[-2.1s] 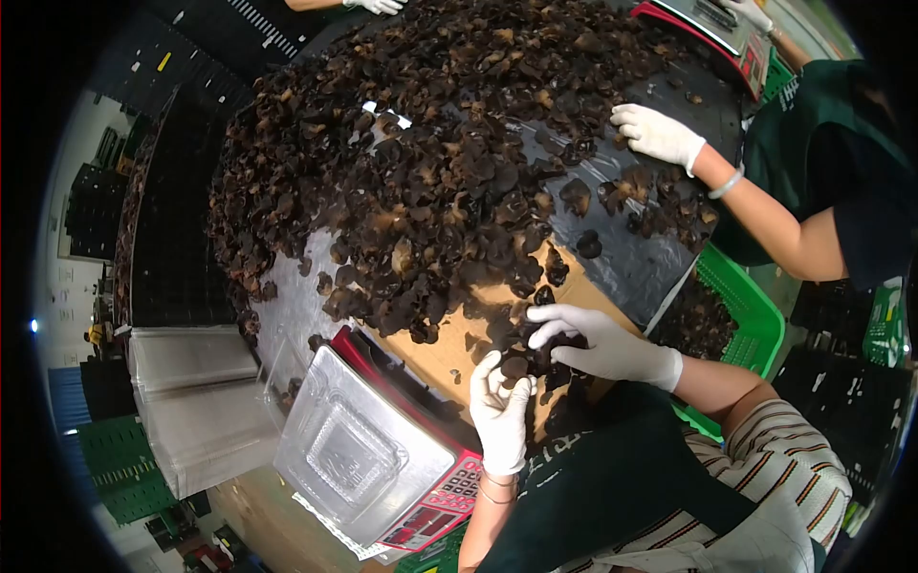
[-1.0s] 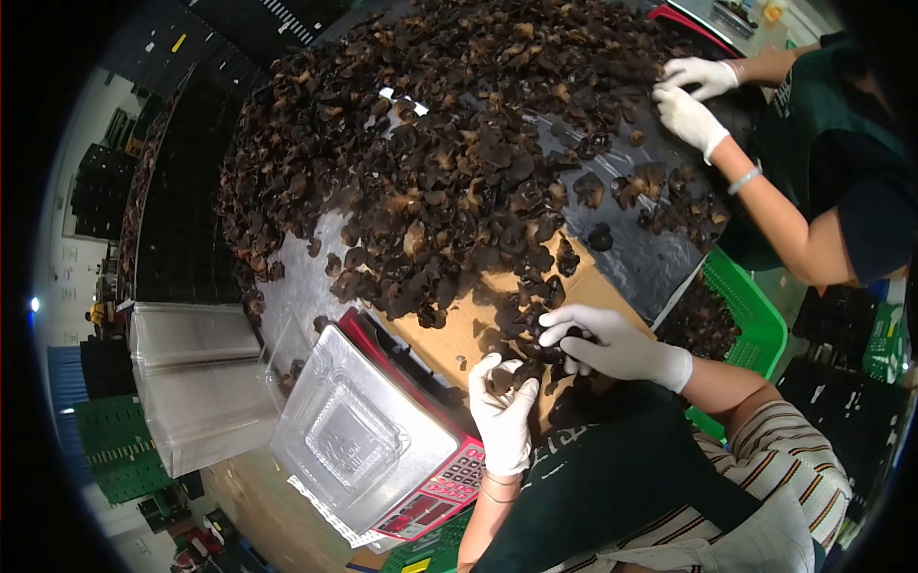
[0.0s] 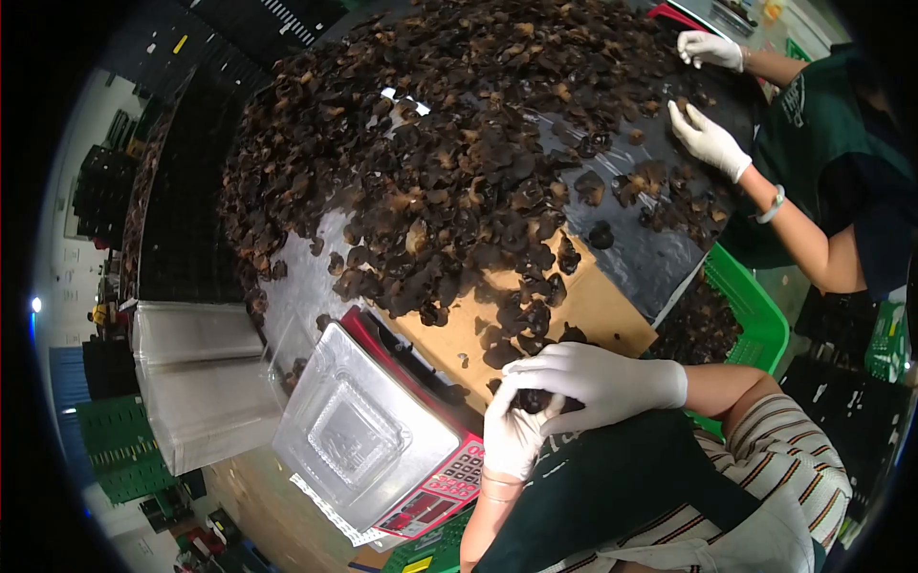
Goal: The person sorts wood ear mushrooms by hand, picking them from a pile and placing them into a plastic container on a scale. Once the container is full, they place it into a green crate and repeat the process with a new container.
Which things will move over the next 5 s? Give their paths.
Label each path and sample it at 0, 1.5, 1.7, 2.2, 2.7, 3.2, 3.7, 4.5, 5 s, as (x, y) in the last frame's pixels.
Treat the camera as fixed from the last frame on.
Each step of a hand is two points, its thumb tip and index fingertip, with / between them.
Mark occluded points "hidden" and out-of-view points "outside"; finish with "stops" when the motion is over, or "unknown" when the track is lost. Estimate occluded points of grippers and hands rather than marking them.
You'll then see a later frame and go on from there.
small handful of wood ear mushrooms: (531, 401) (344, 461) stops
broad dark wood ear mushroom: hidden (545, 336) (542, 366) (532, 374) (542, 387) (542, 387) hidden hidden hidden
bunch of dark mushroom scraps: hidden hidden hidden hidden (510, 308) (515, 296) (544, 326) (564, 346) (563, 356)
dark curled wood ear mushroom: (568, 256) (568, 256) (568, 256) (568, 256) (568, 256) (568, 256) (577, 253) (591, 248) hidden
left hand: (508, 383)/(522, 367) (540, 383)/(514, 352) (538, 380)/(519, 352) (537, 393)/(500, 354) (427, 453)/(420, 445) (455, 458)/(442, 444) (527, 345)/(504, 300) (527, 379)/(505, 342) (545, 388)/(535, 363)
right hand: (544, 416)/(512, 376) (545, 323)/(525, 324) (543, 348)/(524, 351) (535, 360)/(526, 342) (538, 350)/(526, 341) (513, 350)/(507, 344) (551, 338)/(544, 307) (604, 255)/(586, 237) (580, 345)/(559, 336)

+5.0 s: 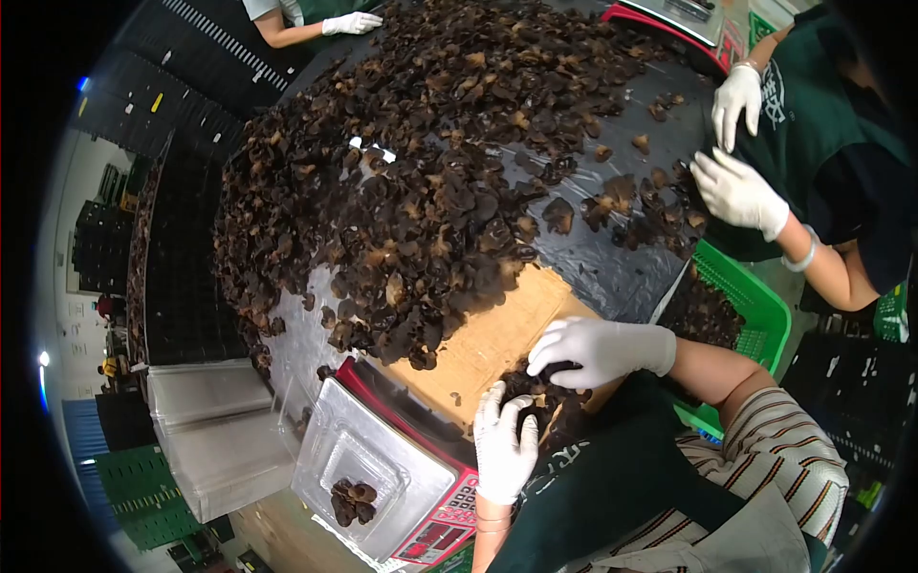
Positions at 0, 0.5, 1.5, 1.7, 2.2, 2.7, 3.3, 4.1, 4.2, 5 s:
bunch of dark mushroom scraps: (545, 390) (549, 410) hidden hidden hidden hidden hidden hidden hidden hidden
small round wood ear mushroom: hidden hidden (520, 416) (505, 398) (552, 397) hidden hidden hidden hidden hidden
left hand: (533, 420)/(520, 398) (565, 448)/(510, 411) (639, 422)/(644, 383) (524, 415)/(513, 392) (563, 400)/(551, 373) (564, 421)/(566, 399) (545, 426)/(543, 400) (521, 412)/(505, 396) (530, 415)/(522, 401) (518, 414)/(509, 402)
right hand: (559, 378)/(538, 372) (503, 398)/(475, 382) (694, 346)/(703, 341) (662, 334)/(665, 334) (479, 276)/(476, 255) (575, 348)/(562, 336) (504, 306)/(500, 293) (501, 346)/(496, 333) (504, 360)/(494, 348) (534, 410)/(509, 392)

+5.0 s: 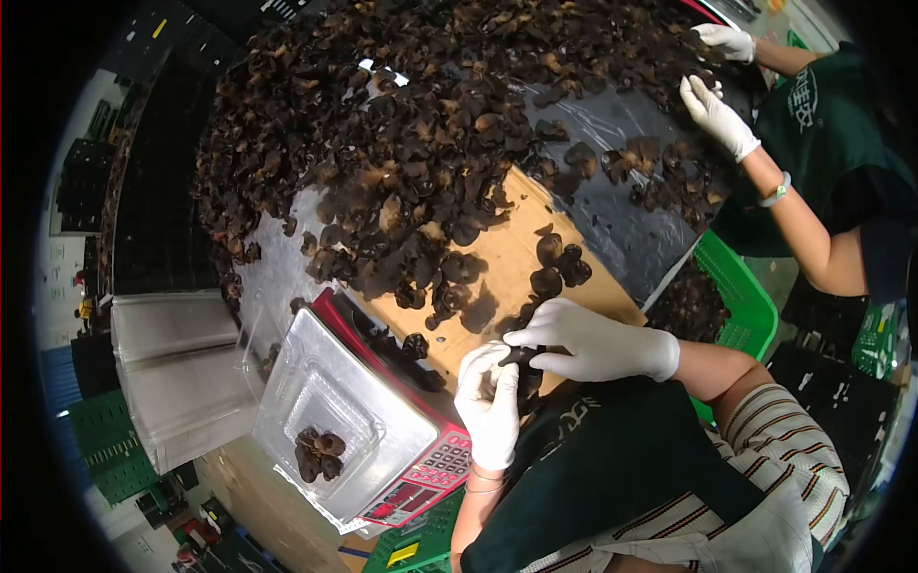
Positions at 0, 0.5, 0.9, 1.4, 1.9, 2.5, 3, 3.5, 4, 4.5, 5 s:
light brown wood ear mushroom: hidden hidden (526, 378) (508, 360) (504, 363) (500, 369) (464, 386) hidden hidden hidden hidden
crinkled black wood ear mushroom: (574, 266) (574, 266) (574, 266) (575, 266) (576, 266) (577, 273) (575, 287) (575, 294) hidden hidden hidden
left hand: (515, 368)/(507, 353) (567, 381)/(563, 359) (542, 370)/(540, 353) (507, 365)/(490, 342) (498, 369)/(487, 344) (523, 367)/(506, 339) (484, 375)/(467, 355) (521, 370)/(505, 357) (512, 356)/(509, 342) (494, 358)/(493, 339) (503, 359)/(497, 339)
right hand: (535, 364)/(509, 342) (591, 343)/(583, 336) (558, 279)/(552, 273) (562, 297)/(557, 294) (565, 275)/(555, 258) (533, 356)/(517, 339) (576, 284)/(568, 274) (592, 289)/(573, 275) (578, 295)/(563, 276) (540, 388)/(526, 384) (556, 330)/(537, 310)

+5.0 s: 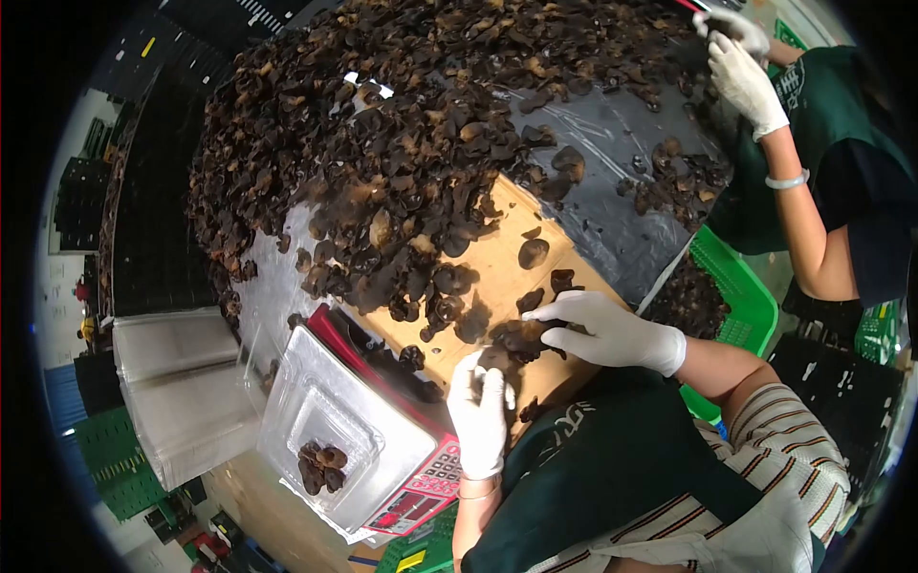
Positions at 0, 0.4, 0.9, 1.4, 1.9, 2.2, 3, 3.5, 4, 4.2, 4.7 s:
smooth brown wood ear mushroom: (496, 361) (493, 382) hidden hidden hidden hidden hidden hidden hidden hidden hidden
small brown wood ear mushroom: hidden hidden hidden hidden (444, 313) (485, 319) hidden hidden hidden hidden hidden
flat dark wood ear mushroom: hidden hidden hidden hidden hidden hidden hidden (508, 333) (488, 347) (505, 347) (499, 356)
left hand: (496, 368)/(490, 349) (509, 372)/(489, 343) (500, 372)/(488, 332) (488, 378)/(488, 340) (536, 386)/(551, 353) (502, 372)/(503, 359) (547, 386)/(550, 379) (506, 365)/(495, 338) (476, 357)/(486, 347) (498, 355)/(506, 344) (504, 354)/(497, 333)
right hand: (548, 339)/(528, 319) (545, 341)/(517, 329) (482, 313)/(455, 291) (519, 335)/(518, 329) (454, 323)/(424, 302) (492, 332)/(461, 300) (457, 346)/(453, 340) (511, 319)/(494, 313) (485, 310)/(474, 298) (481, 211)/(469, 188) (555, 319)/(534, 296)

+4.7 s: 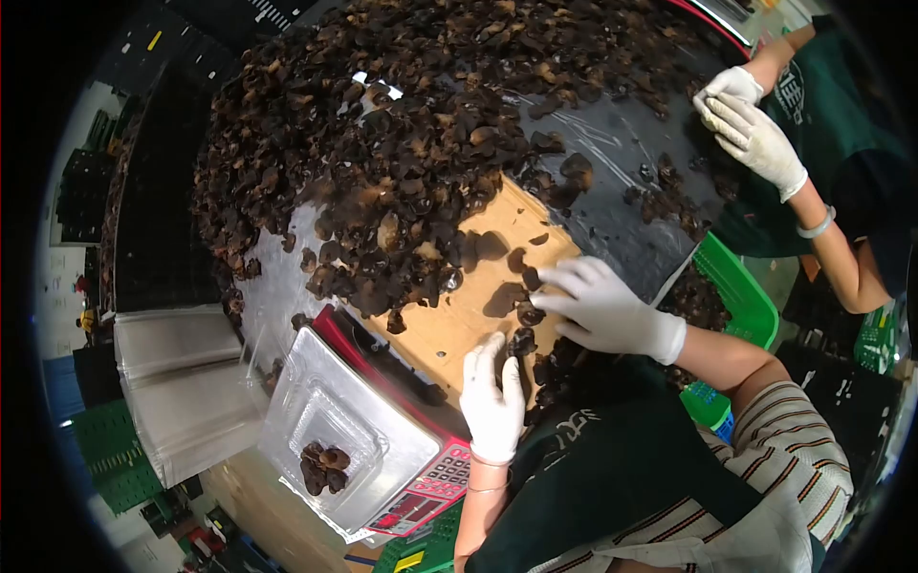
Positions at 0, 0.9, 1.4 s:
ruffled brown wood ear mushroom: (505, 299) (513, 321) (495, 335)
left hand: (510, 359)/(503, 339) (503, 336)/(514, 320) (505, 344)/(476, 327)
right hand: (560, 326)/(541, 303) (538, 271)/(517, 272) (536, 271)/(515, 272)

